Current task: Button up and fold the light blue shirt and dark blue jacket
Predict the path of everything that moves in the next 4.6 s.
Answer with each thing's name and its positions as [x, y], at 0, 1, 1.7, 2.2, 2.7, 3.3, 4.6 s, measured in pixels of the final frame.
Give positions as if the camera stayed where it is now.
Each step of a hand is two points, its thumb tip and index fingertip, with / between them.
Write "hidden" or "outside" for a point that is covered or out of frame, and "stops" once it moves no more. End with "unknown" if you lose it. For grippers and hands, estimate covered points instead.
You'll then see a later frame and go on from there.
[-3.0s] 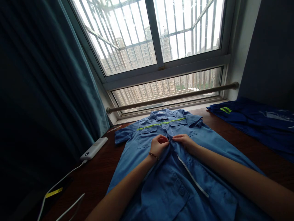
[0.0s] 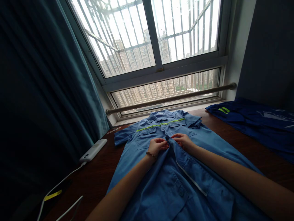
left hand: [169, 141]/[167, 142] [167, 141]/[165, 143] [168, 141]/[164, 142] [169, 145]/[164, 143] [170, 145]/[167, 143] [170, 144]/[167, 142] [163, 143]/[160, 138]

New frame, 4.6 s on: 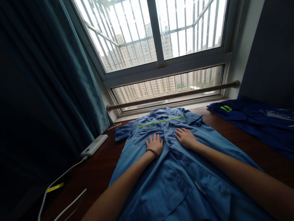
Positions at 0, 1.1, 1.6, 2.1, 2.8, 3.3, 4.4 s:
light blue shirt: [171, 149] [169, 144] [169, 144] [170, 144] [173, 142] [169, 144] [171, 145]
left hand: [164, 140]/[161, 135] [178, 167]/[172, 160] [179, 212]/[182, 199] [174, 163]/[172, 159] [179, 154]/[175, 150] [175, 152]/[169, 148] [177, 151]/[175, 152]
right hand: [176, 136]/[174, 131] [180, 159]/[184, 151] unknown

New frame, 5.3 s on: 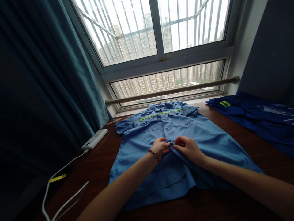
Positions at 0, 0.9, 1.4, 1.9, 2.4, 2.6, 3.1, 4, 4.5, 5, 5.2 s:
left hand: [173, 142]/[168, 139] [174, 148]/[169, 139] [176, 145]/[172, 140] [183, 180]/[184, 172] [182, 175]/[181, 172] [180, 160]/[178, 160] [181, 152]/[174, 150] [179, 143]/[176, 146] [175, 140]/[171, 143] [175, 141]/[168, 140] [176, 142]/[169, 139]
right hand: [174, 146]/[175, 146] [174, 142]/[176, 145] [174, 144]/[177, 146] [194, 141]/[194, 139] [189, 145]/[190, 142] [185, 157]/[183, 154] [182, 148]/[183, 144] [178, 146]/[176, 144] [174, 144]/[176, 141] [175, 142]/[176, 141] [176, 142]/[177, 140]

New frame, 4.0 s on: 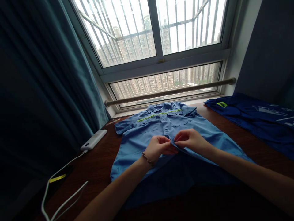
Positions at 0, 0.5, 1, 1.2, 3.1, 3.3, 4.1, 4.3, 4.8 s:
light blue shirt: [169, 137] [169, 137] [169, 137] [169, 137] [168, 147] [169, 151] [176, 168] [175, 163] [174, 159]
left hand: [177, 142]/[174, 145] [174, 139]/[169, 142] [173, 140]/[167, 139] [174, 141]/[167, 138] [86, 214]/[93, 194] unknown
right hand: [176, 144]/[174, 142] [173, 143]/[174, 140] [173, 141]/[174, 140] [174, 140]/[175, 139] [261, 179]/[250, 165] unknown

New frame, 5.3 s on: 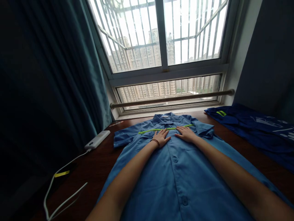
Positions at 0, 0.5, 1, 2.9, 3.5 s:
left hand: [171, 136]/[170, 130] [169, 138]/[168, 132] [169, 138]/[168, 132] [121, 132]/[118, 132] [151, 126]/[152, 123]
right hand: [175, 134]/[175, 127] [204, 123]/[210, 118] [219, 114]/[220, 112] [180, 133]/[180, 128] [180, 133]/[180, 128]

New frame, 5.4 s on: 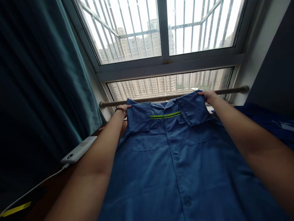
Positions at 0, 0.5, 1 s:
light blue shirt: [175, 153] [174, 148] [179, 166]
left hand: [132, 103]/[133, 106] [121, 120]/[124, 117] [127, 164]/[128, 160]

